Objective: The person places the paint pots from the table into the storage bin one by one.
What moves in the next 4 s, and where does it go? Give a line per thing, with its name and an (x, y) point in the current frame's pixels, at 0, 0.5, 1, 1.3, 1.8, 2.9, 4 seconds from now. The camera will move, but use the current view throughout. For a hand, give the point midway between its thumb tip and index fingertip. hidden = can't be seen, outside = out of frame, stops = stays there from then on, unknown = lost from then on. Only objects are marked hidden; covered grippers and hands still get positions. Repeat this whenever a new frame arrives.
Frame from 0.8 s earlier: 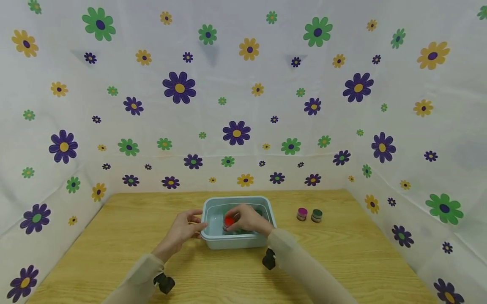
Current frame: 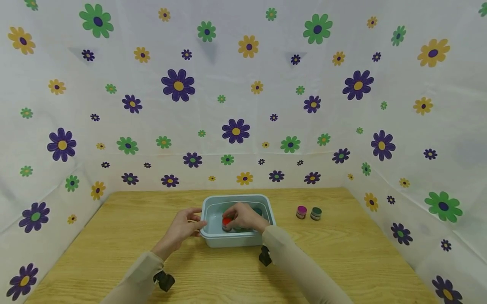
right hand: (226, 220) (228, 219) (239, 211) (247, 206) (266, 195) (294, 200) (290, 211)

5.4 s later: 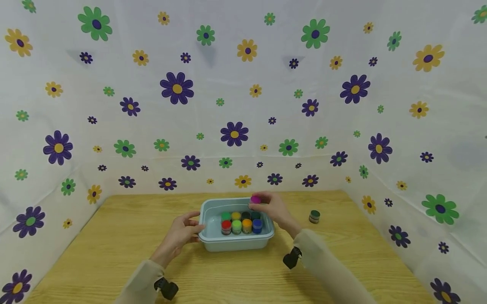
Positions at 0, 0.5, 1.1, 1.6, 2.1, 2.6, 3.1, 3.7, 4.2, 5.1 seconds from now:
paint pot with magenta lid: (255, 202) (238, 210) (225, 216) (216, 218) stops
right hand: (252, 199) (236, 208) (222, 213) (215, 216) (215, 218) (216, 218) (217, 216) (219, 215) (224, 212) (251, 208)

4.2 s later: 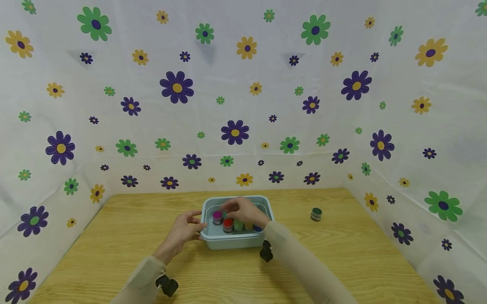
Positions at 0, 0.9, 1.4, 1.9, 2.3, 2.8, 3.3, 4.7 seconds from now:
paint pot with dark green lid: (316, 215) (316, 215) (316, 215) (316, 215) (316, 215) (316, 215) (317, 213) (296, 212)
right hand: (226, 211) (252, 207) (273, 206) (294, 202) (304, 203) (309, 205) (311, 210) (292, 210)

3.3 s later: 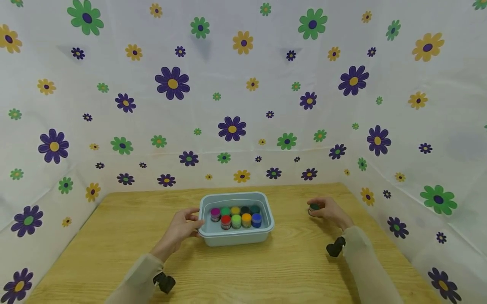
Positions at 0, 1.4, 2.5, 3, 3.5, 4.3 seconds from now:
paint pot with dark green lid: (314, 209) (293, 208) (269, 205) (254, 209) (240, 211) (221, 219)
right hand: (308, 206) (290, 206) (266, 204) (252, 207) (238, 211) (220, 218)

